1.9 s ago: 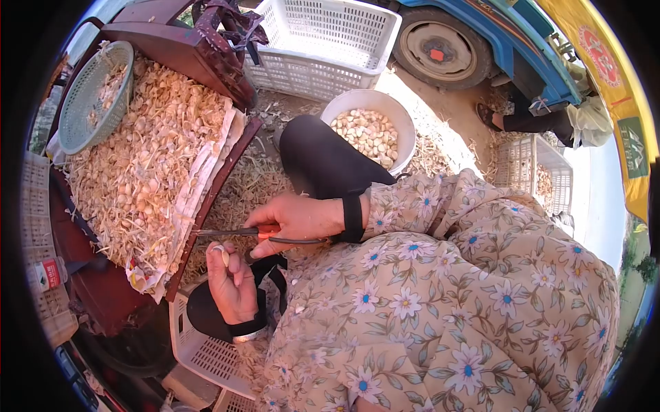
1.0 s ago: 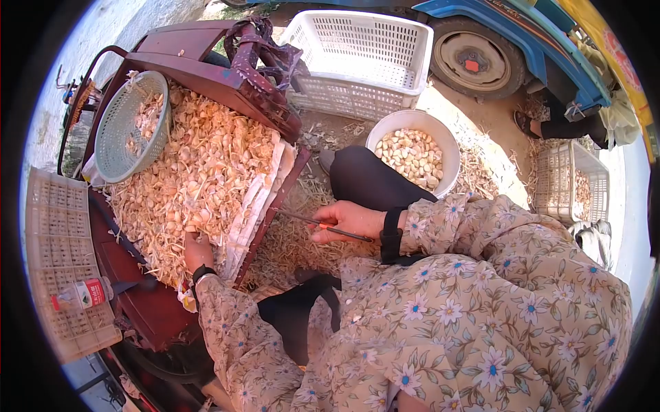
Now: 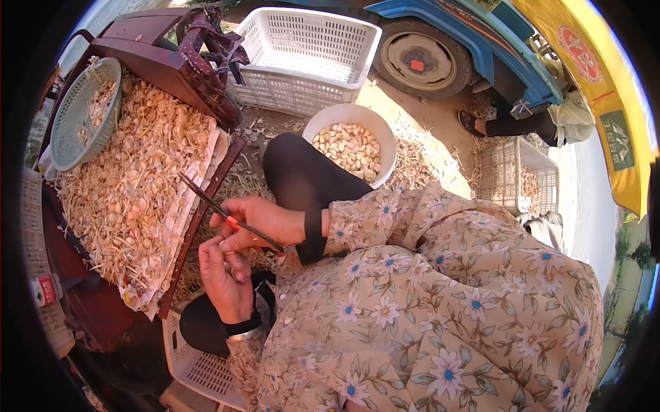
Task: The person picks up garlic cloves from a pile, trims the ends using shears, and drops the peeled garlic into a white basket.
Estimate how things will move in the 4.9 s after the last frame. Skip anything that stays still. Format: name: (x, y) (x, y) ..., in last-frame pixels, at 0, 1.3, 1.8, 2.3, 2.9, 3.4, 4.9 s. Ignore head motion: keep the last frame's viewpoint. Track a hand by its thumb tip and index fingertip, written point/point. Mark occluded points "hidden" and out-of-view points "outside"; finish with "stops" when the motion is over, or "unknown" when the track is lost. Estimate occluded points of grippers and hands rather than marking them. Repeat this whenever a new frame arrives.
orange-handled shears: (230, 218) (236, 222) (246, 201) (242, 209) (240, 224) (238, 221) (225, 250)
handful of garlic cloves: hidden hidden hidden hidden hidden (128, 250) (222, 274)
left hand: (209, 245)/(221, 239) (207, 370)/(206, 367) (143, 201)/(135, 195) (130, 232)/(134, 232) (144, 230)/(140, 220) (126, 244)/(129, 241) (207, 263)/(217, 257)
right hand: (225, 250)/(217, 229) (238, 245)/(230, 228) (243, 224)/(240, 207) (244, 228)/(236, 211) (242, 242)/(235, 224) (241, 241)/(234, 224) (233, 267)/(216, 248)

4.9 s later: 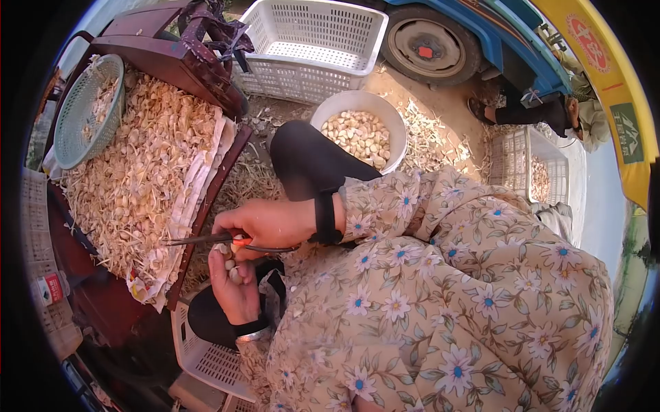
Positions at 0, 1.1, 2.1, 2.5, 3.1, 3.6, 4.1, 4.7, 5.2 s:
orange-handled shears: (232, 239) (237, 304) (249, 254) (260, 248) (265, 254) (260, 254) (260, 208) (261, 200) (259, 202)
handful of garlic cloves: (230, 264) hidden (226, 286) (234, 281) (237, 282) (235, 299) (244, 377) hidden hidden
left hand: (215, 253)/(225, 247) (230, 284)/(233, 279) (205, 282)/(209, 266) (216, 276)/(218, 258) (223, 276)/(222, 264) (221, 295)/(217, 286) (230, 377)/(220, 375) (151, 209)/(145, 207) (147, 208)/(141, 204)
right hand: (240, 256)/(223, 237) (250, 309)/(227, 297) (261, 275)/(244, 247) (268, 265)/(258, 242) (275, 275)/(268, 250) (261, 274)/(268, 260) (251, 218)/(256, 221) (252, 211)/(260, 215) (252, 215)/(263, 218)

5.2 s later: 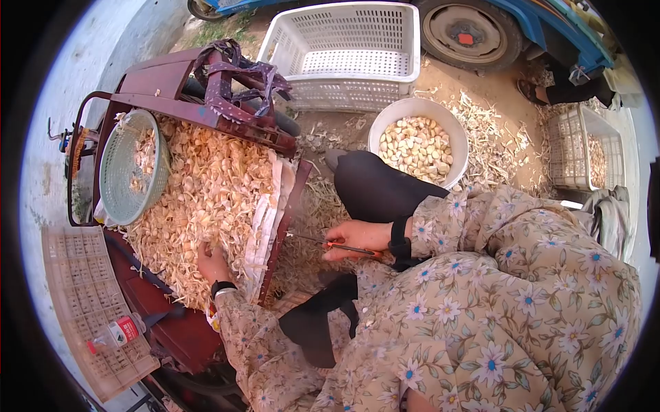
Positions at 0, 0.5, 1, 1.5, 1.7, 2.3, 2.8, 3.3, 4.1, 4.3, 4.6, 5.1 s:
orange-handled shears: (330, 244) (333, 246) (337, 243) (310, 214) (325, 210) (418, 145) (427, 153) (379, 179) (378, 176) (377, 176) (378, 177) (379, 238)
pale garlic clove: hidden hidden (209, 245) (301, 249) (315, 246) hidden hidden hidden hidden hidden hidden hidden
pale garlic clove: hidden hidden hidden (300, 285) (306, 298) (343, 238) hidden hidden hidden hidden hidden hidden
pale garlic clove: hidden hidden hidden hidden hidden hidden hidden hidden hidden (241, 222) (225, 224) hidden
left hand: (217, 248)/(210, 243) (215, 254)/(214, 255) (203, 248)/(206, 242) (293, 270)/(294, 265) (301, 282)/(302, 278) (336, 220)/(341, 212) (311, 232)/(310, 227) (349, 239)/(349, 235) (303, 230)/(300, 225) (247, 221)/(239, 220) (233, 223)/(234, 231) (339, 150)/(344, 142)
right hand: (325, 259)/(335, 257) (326, 260)/(338, 258) (329, 255)/(338, 255) (302, 239)/(297, 227) (316, 236)/(306, 221) (413, 168)/(405, 145) (415, 168)/(415, 146) (374, 189)/(368, 170) (376, 188)/(372, 168) (376, 187)/(372, 167) (379, 188)/(374, 167) (390, 238)/(373, 229)

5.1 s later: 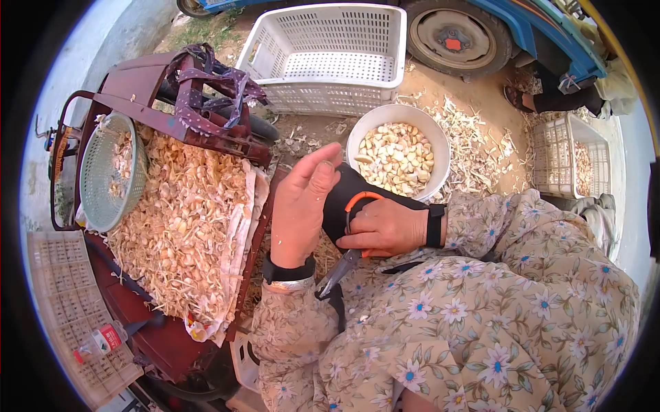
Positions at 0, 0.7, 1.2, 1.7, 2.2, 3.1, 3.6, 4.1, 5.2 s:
orange-handled shears: (354, 253) (349, 239) (277, 246) (284, 286) (289, 325) (265, 252) (262, 236) stops
pale garlic clove: hidden (196, 254) (266, 282) (283, 312) hidden hidden hidden hidden hidden
few garlic cloves: hidden hidden hidden hidden hidden hidden (170, 232) (178, 228) (422, 152)
left hand: (310, 165)/(316, 154) (205, 252)/(195, 246) (263, 288)/(244, 280) (281, 315)/(273, 317) (266, 308)/(284, 293) (200, 276)/(196, 280) (175, 234)/(178, 234) (187, 236)/(180, 233) (419, 153)/(416, 145)
right hand: (365, 253)/(347, 244) (360, 240)/(345, 232) (279, 277)/(272, 251) (279, 308)/(273, 289) (295, 325)/(274, 322) (272, 266)/(264, 250) (263, 256)/(261, 239) (262, 252)/(262, 233) (275, 245)/(275, 236)

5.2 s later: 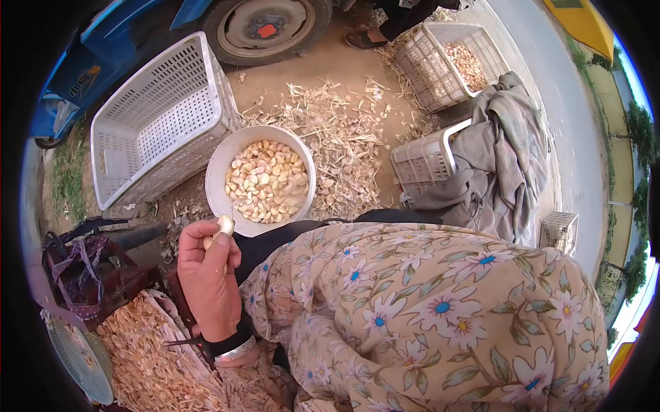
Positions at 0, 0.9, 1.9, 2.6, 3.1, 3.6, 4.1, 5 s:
orange-handled shears: (191, 341) (194, 336) (198, 340) (197, 344) (199, 344) (200, 345) (185, 345) (223, 403)
handful of garlic cloves: hidden hidden hidden hidden hidden hidden (167, 386) (260, 403)
left hand: (217, 236)/(212, 227) (155, 367)/(147, 363) (165, 406)/(151, 400) (155, 380)/(145, 377) (162, 371)/(157, 369) (164, 372)/(159, 370) (165, 391)/(166, 385) (250, 407)/(248, 401)
right hand: (206, 341)/(202, 333) (201, 351)/(197, 336) (207, 355)/(198, 339) (206, 360)/(202, 346) (207, 358)/(200, 346) (209, 358)/(203, 347) (197, 368)/(185, 353) outside/(221, 409)

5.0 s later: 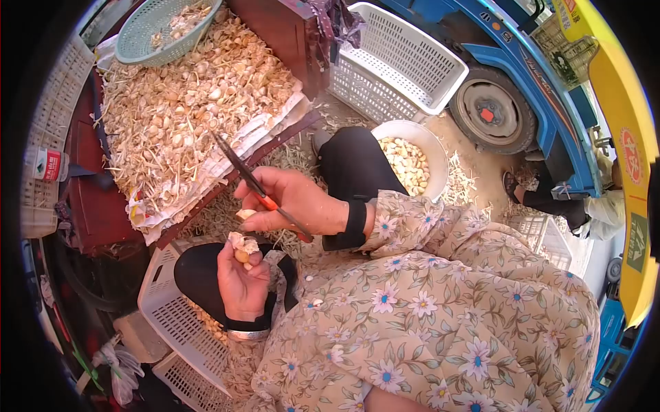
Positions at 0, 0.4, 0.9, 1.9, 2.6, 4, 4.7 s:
orange-handled shears: (263, 196) (253, 226) (283, 209) (345, 191) (337, 190) (293, 169) (297, 211)
handful of garlic cloves: (243, 249) (252, 254) (268, 236) (296, 213) hidden hidden hidden
pale garlic clove: hidden hidden hidden hidden hidden (264, 196) (254, 221)
left hand: (227, 239)/(238, 233) (236, 237)/(249, 227) (267, 231)/(269, 223) (294, 199)/(302, 193) (316, 71)/(315, 68) (263, 206)/(251, 189) (266, 229)/(236, 189)
right hand: (249, 226)/(242, 197) (255, 254)/(243, 223) (283, 238)/(276, 206) (335, 197)/(334, 213) (327, 189)/(324, 206) (275, 192)/(273, 173) (306, 227)/(295, 202)

